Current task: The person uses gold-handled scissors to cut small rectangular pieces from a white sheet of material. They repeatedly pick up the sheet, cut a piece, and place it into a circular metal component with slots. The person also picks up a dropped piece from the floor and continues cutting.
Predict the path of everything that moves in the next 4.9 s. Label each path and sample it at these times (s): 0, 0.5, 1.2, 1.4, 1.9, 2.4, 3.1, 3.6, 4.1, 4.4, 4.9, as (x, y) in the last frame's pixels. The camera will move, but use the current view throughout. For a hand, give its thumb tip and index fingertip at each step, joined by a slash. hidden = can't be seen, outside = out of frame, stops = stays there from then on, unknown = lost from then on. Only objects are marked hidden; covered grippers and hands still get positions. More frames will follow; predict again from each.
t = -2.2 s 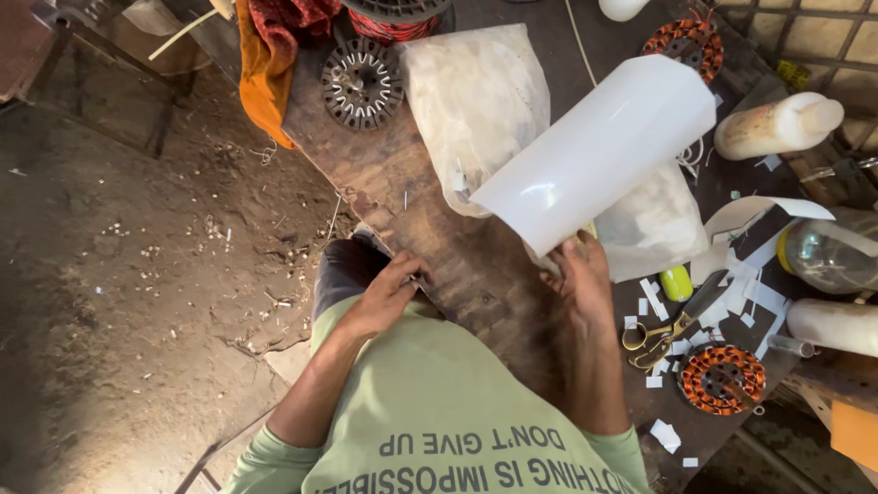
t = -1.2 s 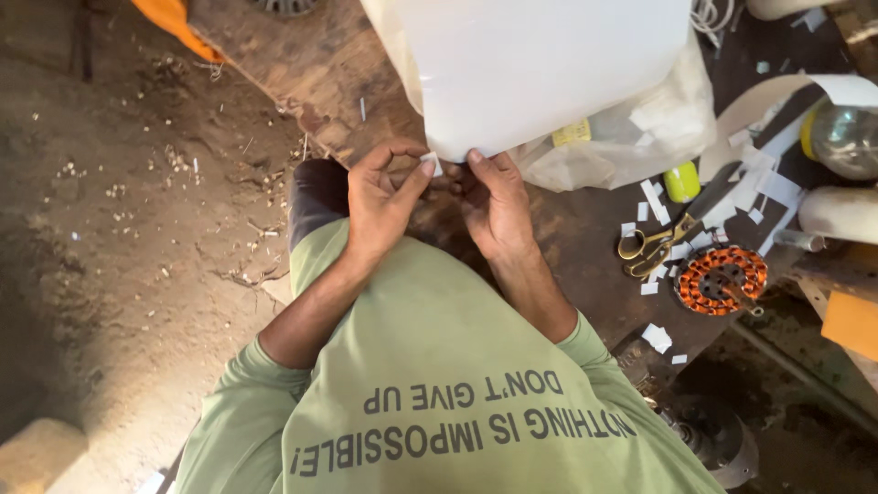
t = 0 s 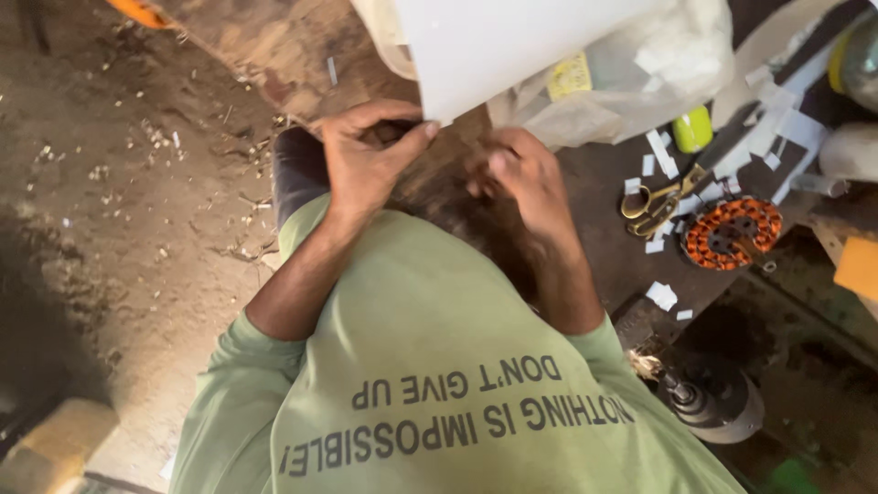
large curled white sheet: (514, 38) (462, 40) (460, 41) (485, 52) (509, 53) (489, 66) (480, 83) (462, 97) stops
gold-handled scissors: (690, 178) (696, 199) (696, 213) (751, 217) (465, 189) (462, 179) (462, 180) (447, 185) stops
left hand: (428, 124)/(420, 112) (409, 127)/(403, 119) (412, 117)/(407, 103) (420, 113)/(409, 97) (418, 129)/(410, 115) (412, 142)/(402, 132) (413, 137)/(404, 129) stops
right hand: (493, 161)/(485, 146) (627, 225)/(663, 215) (689, 224)/(665, 245) (753, 297)/(721, 240) (521, 260)/(467, 234) (501, 245)/(461, 226) (500, 246)/(462, 226) (480, 255)/(450, 227) (469, 250)/(446, 224) (455, 252)/(445, 226) (441, 249)/(448, 227)

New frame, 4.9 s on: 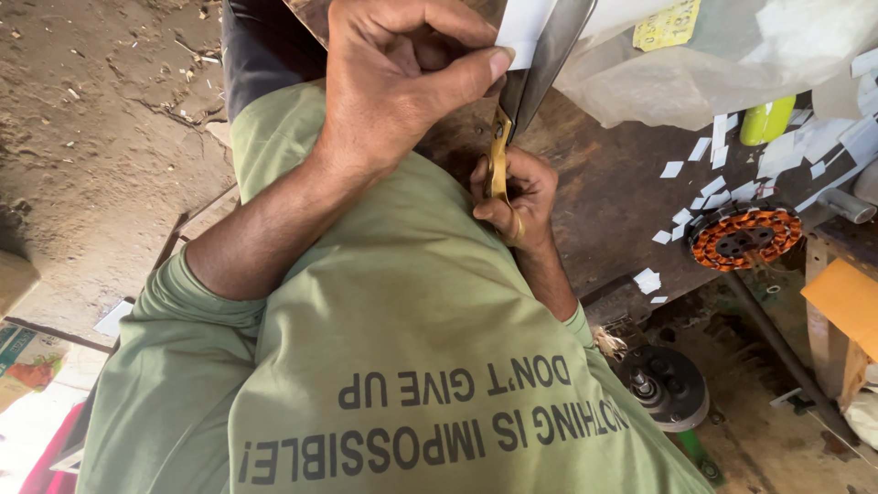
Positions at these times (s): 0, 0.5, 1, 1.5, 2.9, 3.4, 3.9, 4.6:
large curled white sheet: (604, 16) outside outside outside outside outside outside outside
gold-handled scissors: (503, 123) (502, 117) (502, 99) (490, 89) (490, 61) (480, 62) (485, 48) (493, 66)
left hand: (498, 56)/(491, 44) (427, 56)/(442, 41) (498, 36)/outside outside outside outside outside outside
right hand: (470, 206)/(481, 176) (471, 194)/(483, 171) (473, 187)/(481, 166) (462, 172)/(466, 148) (459, 152)/(466, 135) (452, 144)/(458, 136) (453, 129)/(461, 124) (463, 140)/(470, 138)

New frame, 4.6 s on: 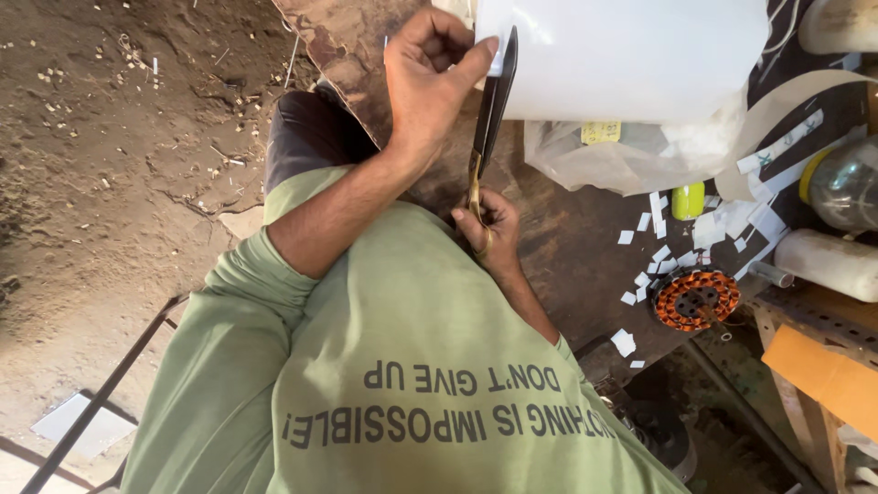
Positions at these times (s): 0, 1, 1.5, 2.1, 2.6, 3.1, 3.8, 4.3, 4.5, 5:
large curled white sheet: (624, 58) (615, 74) (614, 61) (607, 58) (605, 60) (612, 65) (625, 68) (628, 103) stops
gold-handled scissors: (477, 158) (474, 145) (476, 152) (471, 140) (470, 146) (476, 135) (480, 127) (464, 162) (462, 173) (482, 176)
long white strip: hidden hidden hidden hidden hidden hidden hidden (427, 46) (388, 52) (388, 99)
left hand: (489, 41)/(480, 38) (473, 61)/(462, 27) (475, 5)/outside (464, 32)/outside outside (474, 25)/outside (473, 39)/outside (422, 29)/outside (382, 43)/outside (385, 88)/(382, 49)
right hand: (455, 209)/(461, 209) (454, 192)/(465, 201) (458, 203)/(468, 213) (457, 180)/(465, 193) (456, 196)/(467, 206) (462, 180)/(468, 182) (460, 175)/(469, 183) (455, 199)/(463, 189) (469, 216)/(489, 207) (540, 172)/(585, 81)

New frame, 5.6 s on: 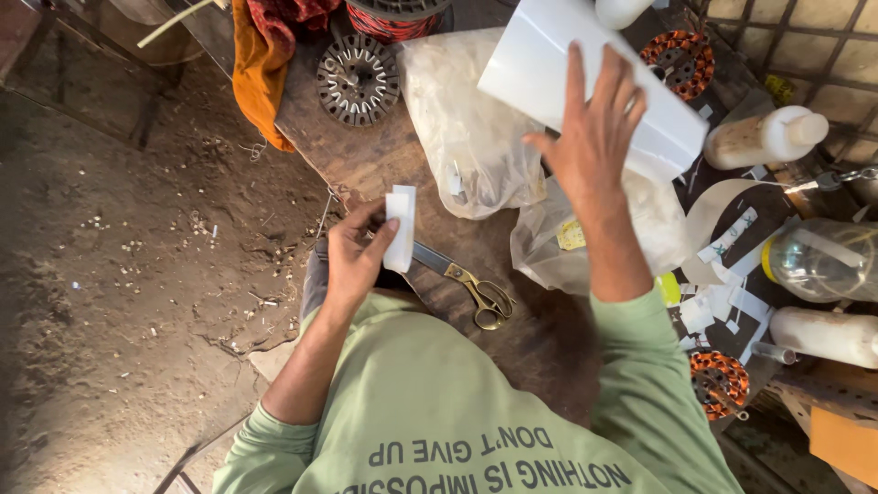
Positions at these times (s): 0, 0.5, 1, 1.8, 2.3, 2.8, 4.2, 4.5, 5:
large curled white sheet: (593, 85) (616, 169) stops
long white strip: (401, 228) (460, 265) (427, 270) (488, 227) (487, 227) (516, 212) (495, 252) (480, 271) (413, 263)
left hand: (396, 224)/(393, 202) (409, 272)/(408, 263) (365, 313)/(374, 300) (454, 239)/(449, 231) (445, 249)/(440, 244) (457, 269)/(457, 254) (422, 314)/(422, 306) (400, 333)/(401, 326) (365, 305)/(363, 292)
right hand: (521, 133)/(575, 48) (467, 242)/(467, 236) (463, 240)/(468, 219) (477, 258)/(471, 202) (457, 259)/(457, 234) (471, 254)/(463, 240) (527, 239)/(515, 230) (552, 234)/(541, 225) (507, 304)/(513, 286)

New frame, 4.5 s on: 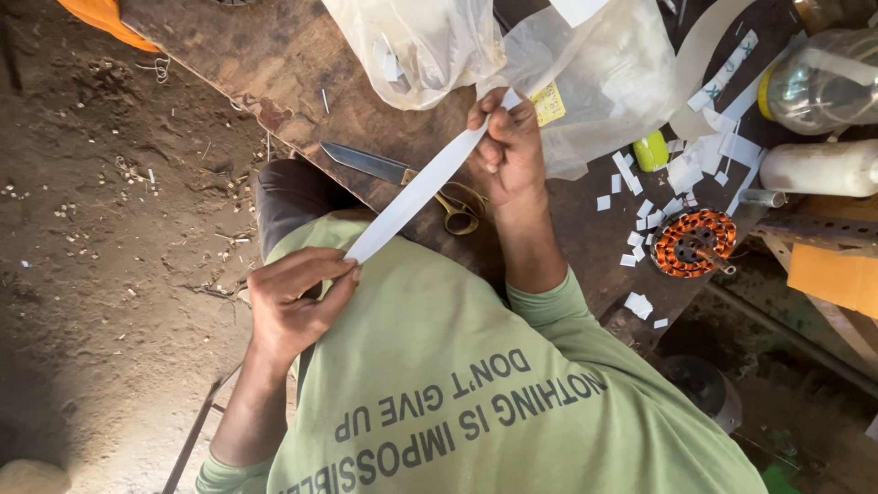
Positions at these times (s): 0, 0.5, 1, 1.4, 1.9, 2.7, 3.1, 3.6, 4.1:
gold-handled scissors: (412, 178) (412, 178) (428, 166) (450, 216) (405, 187) (413, 169) (358, 94) stops
long white strip: (428, 180) (353, 183) (363, 136) (362, 111) (228, 110) stops
left hand: (347, 272)/(346, 265) (308, 244)/(301, 231) (331, 179)/(323, 167) (350, 150)/(338, 124) (294, 240)/(295, 213) (192, 275)/(181, 260) (123, 298)/(98, 294) (230, 338)/(225, 330) (206, 300)/(200, 294)
right hand: (504, 118)/(490, 109) (466, 213)/(469, 190) (467, 209)/(462, 192) (482, 249)/(503, 239) (419, 220)/(444, 215) (420, 229)/(428, 204) (260, 351)/(254, 332) (246, 295)/(244, 294) (189, 228)/(192, 227)

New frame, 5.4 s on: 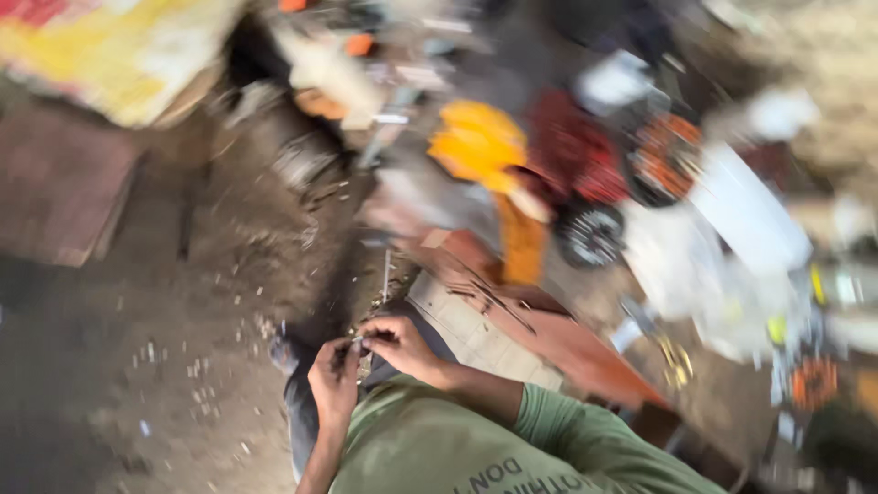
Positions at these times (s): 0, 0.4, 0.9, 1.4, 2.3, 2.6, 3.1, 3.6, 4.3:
gold-handled scissors: (658, 340) (658, 340) (658, 340) (658, 340) (573, 322) (577, 339) (537, 375) (531, 367) (584, 328)
long white strip: (626, 333) (626, 333) (626, 333) (551, 318) (559, 299) (560, 297) (566, 297) (570, 297) (594, 296)
small white rectangular piece: (359, 344) (418, 310) (420, 352) (482, 299) (492, 297) (491, 294) (490, 295) (489, 295) (513, 296)
left hand: (355, 342)/(353, 338) (442, 330)/(439, 326) (438, 377)/(435, 368) (492, 311)/(492, 303) (505, 303)/(502, 295) (504, 301)/(503, 293) (507, 300)/(504, 292) (508, 302)/(507, 293) (534, 303)/(531, 298)
right hand: (365, 339)/(360, 334) (477, 366)/(474, 336) (562, 391)/(565, 370) (511, 358)/(527, 315) (572, 376)/(581, 349) (580, 378)/(582, 386) (566, 416)/(549, 423) (539, 406)/(545, 417) (557, 374)/(570, 363)

